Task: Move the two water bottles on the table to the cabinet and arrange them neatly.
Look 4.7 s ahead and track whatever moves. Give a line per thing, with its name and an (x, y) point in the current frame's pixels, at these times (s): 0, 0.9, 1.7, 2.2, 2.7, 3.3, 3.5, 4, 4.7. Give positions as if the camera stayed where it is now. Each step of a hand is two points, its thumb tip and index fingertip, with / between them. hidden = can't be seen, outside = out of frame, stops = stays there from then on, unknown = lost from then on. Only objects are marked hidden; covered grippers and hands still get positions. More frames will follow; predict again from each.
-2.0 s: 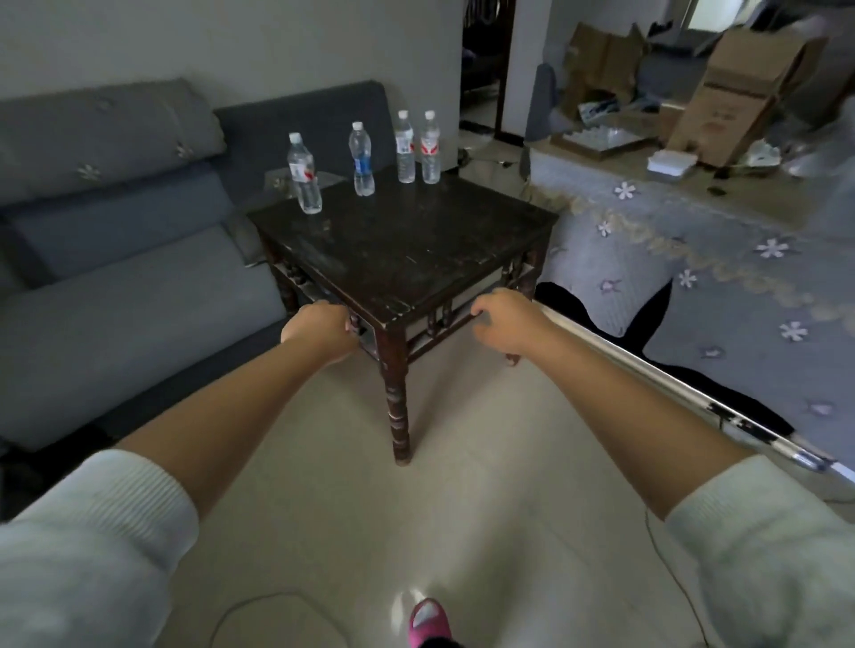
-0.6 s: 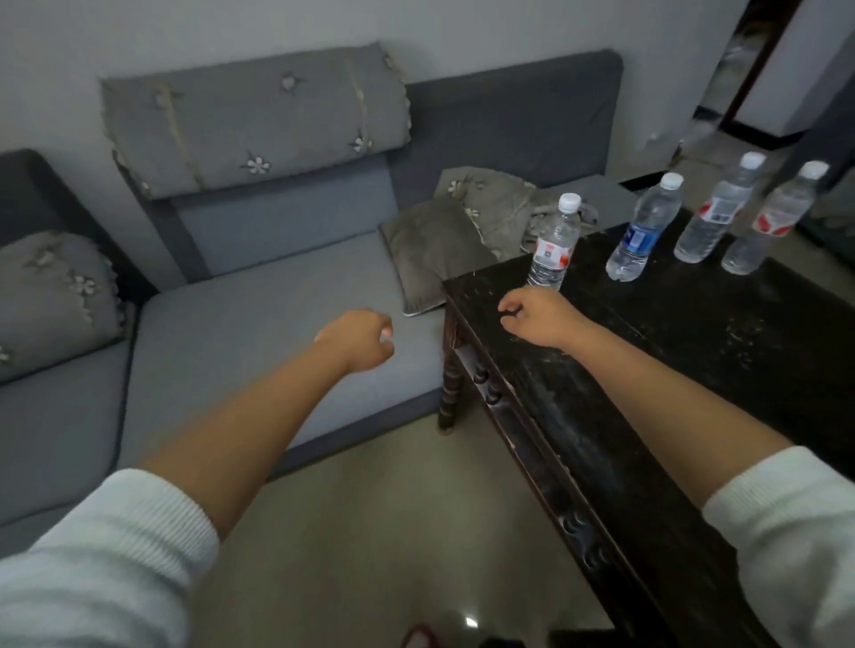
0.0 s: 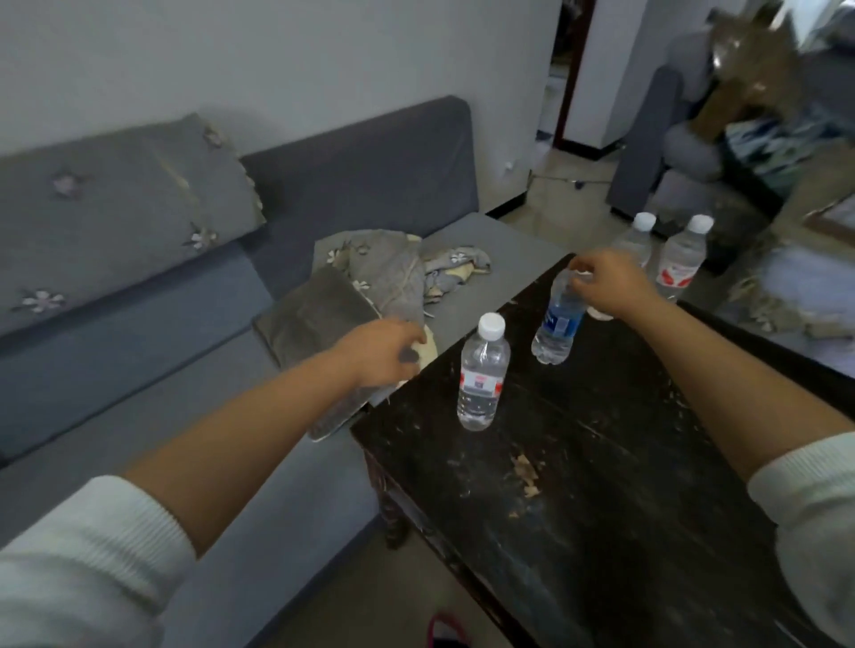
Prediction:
clear water bottle with red and white label: (482, 374) (484, 374) (633, 485) outside hidden hidden hidden hidden hidden
water bottle with blue label: (562, 317) (580, 335) (716, 635) outside hidden hidden hidden hidden hidden
left hand: (419, 366)/(421, 338) (505, 351)/(509, 337) (677, 492)/(691, 484) outside unknown
right hand: (575, 278)/(574, 267) (589, 308)/(605, 299) (739, 635)/(772, 617) unknown

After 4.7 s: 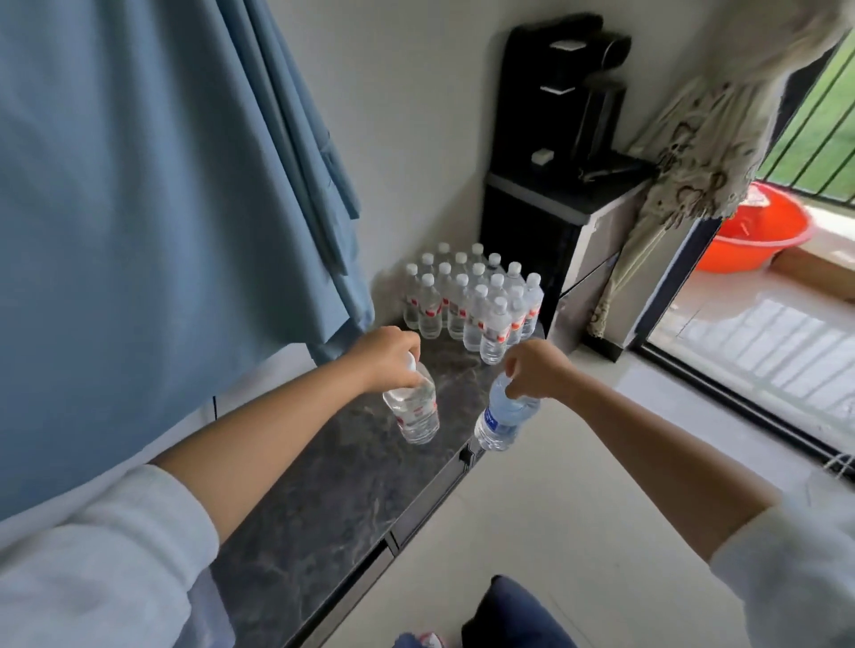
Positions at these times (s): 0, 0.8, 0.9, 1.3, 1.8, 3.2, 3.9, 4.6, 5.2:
clear water bottle with red and white label: (413, 402) (451, 292) (451, 294) (449, 298) (448, 298) hidden hidden hidden hidden
water bottle with blue label: (506, 410) (478, 318) (476, 321) (465, 322) (457, 312) hidden hidden hidden hidden
left hand: (422, 370)/(417, 357) (448, 289)/(441, 287) (450, 291)/(443, 289) (450, 296)/(441, 294) (444, 299)/(445, 293) (335, 483)/(316, 495) unknown
right hand: (509, 386)/(505, 377) (488, 321)/(480, 320) (484, 324)/(477, 324) (473, 324)/(467, 324) (464, 311)/(458, 312) (349, 410)/(339, 420) unknown

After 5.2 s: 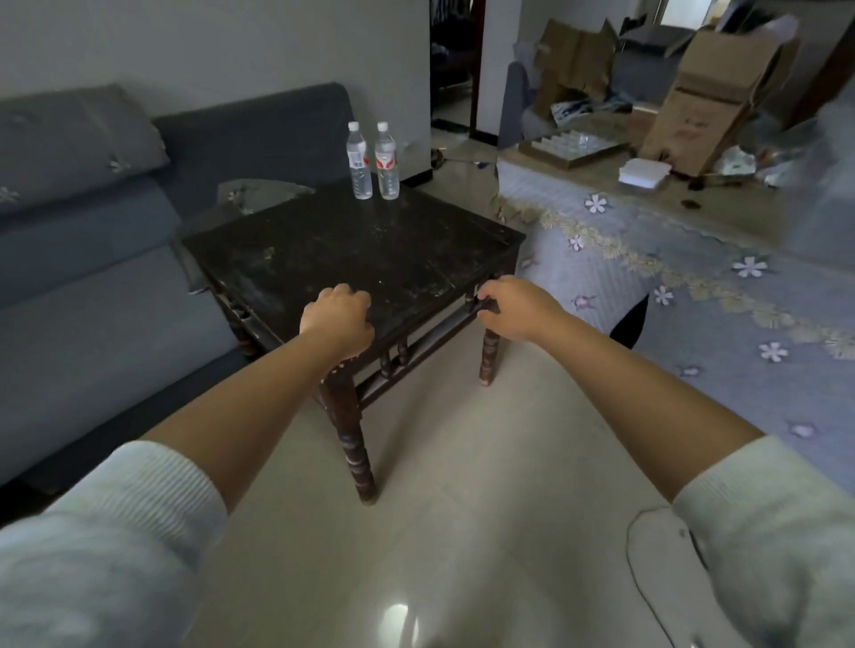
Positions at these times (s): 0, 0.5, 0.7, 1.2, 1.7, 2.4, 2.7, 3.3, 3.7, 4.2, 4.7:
clear water bottle with red and white label: (359, 162) (359, 162) (359, 162) (359, 162) (359, 162) (361, 166) (366, 166) (406, 192) (476, 208) (640, 302) outside
clear water bottle with red and white label: (387, 162) (387, 162) (387, 162) (387, 162) (387, 162) (388, 166) (393, 166) (445, 194) (514, 227) (698, 340) outside
left hand: (366, 320)/(362, 301) (397, 220)/(390, 212) (399, 193)/(392, 187) (370, 144)/(365, 142) (359, 129)/(353, 126) (361, 136)/(354, 133) (367, 145)/(360, 144) (414, 163)/(409, 162) (489, 180)/(487, 178) (660, 278)/(669, 279) outside
right hand: (477, 311)/(478, 292) (470, 203)/(469, 195) (466, 172)/(464, 166) (423, 139)/(423, 137) (389, 121)/(389, 118) (383, 136)/(380, 136) (393, 140)/(392, 139) (439, 163)/(436, 163) (514, 192)/(514, 191) (710, 301)/(710, 297) outside

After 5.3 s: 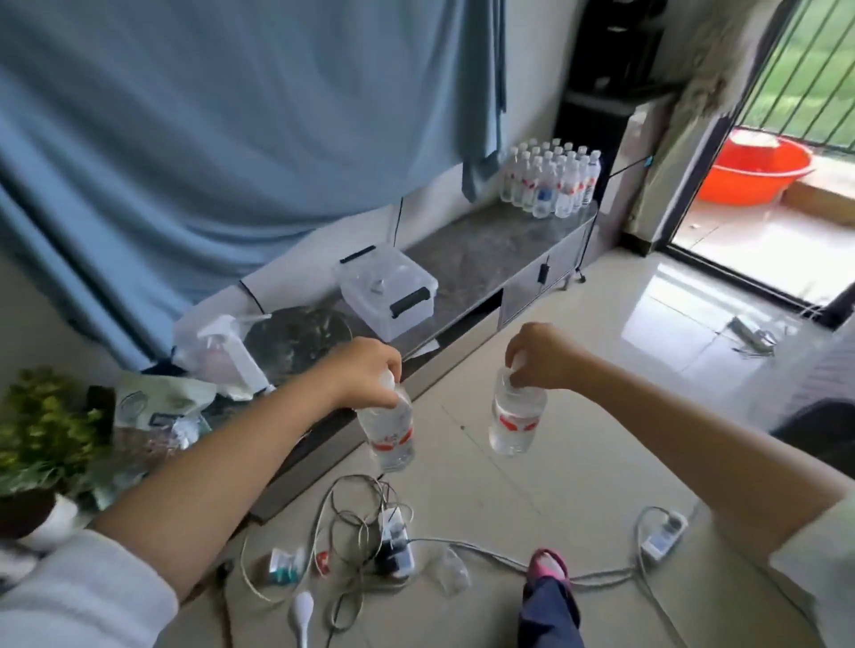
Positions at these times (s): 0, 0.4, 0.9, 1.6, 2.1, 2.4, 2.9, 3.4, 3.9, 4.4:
clear water bottle with red and white label: (387, 426) (537, 310) (588, 221) (590, 159) (584, 156) (574, 166) stops
clear water bottle with red and white label: (517, 409) (629, 340) (670, 255) (648, 188) (624, 173) (607, 175) (599, 182) (595, 185) (590, 183) (584, 186)
left hand: (395, 393)/(401, 384) (537, 289)/(544, 281) (594, 202)/(592, 196) (594, 150)/(593, 144) (583, 154)/(584, 150) (572, 162)/(570, 166) (567, 170)/(567, 174) stops
right hand: (509, 376)/(502, 366) (630, 308)/(621, 304) (674, 220)/(668, 221) (653, 163)/(647, 165) (631, 155)/(623, 160) (617, 160)/(611, 164) (607, 170)/(600, 176) (602, 174)/(597, 178) (597, 172)/(592, 176) (590, 176)/(585, 180)

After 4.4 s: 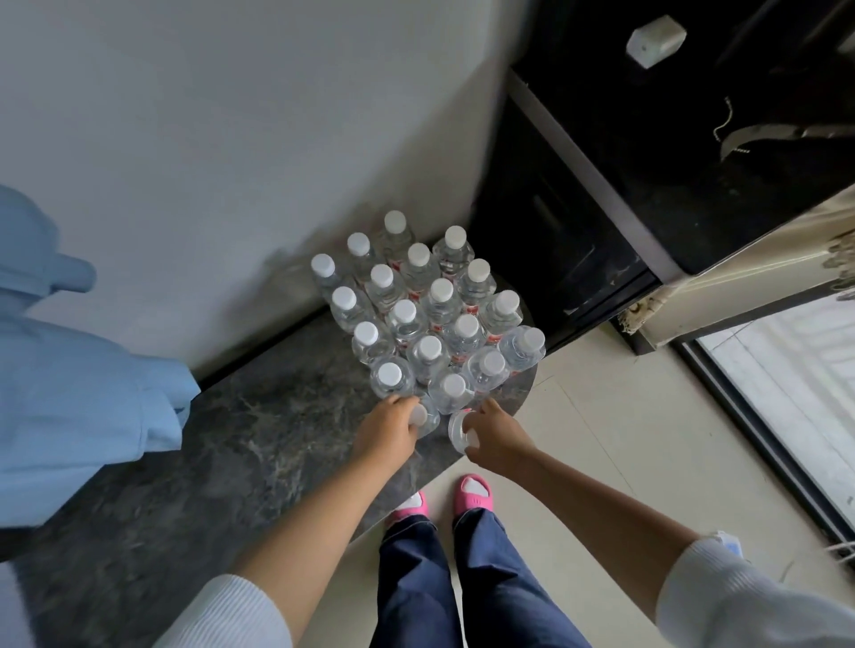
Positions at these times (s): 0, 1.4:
clear water bottle with red and white label: (464, 432) (429, 460)
left hand: (411, 420)/(415, 392) (394, 415)/(406, 392)
right hand: (470, 441)/(466, 425) (437, 470)/(416, 432)

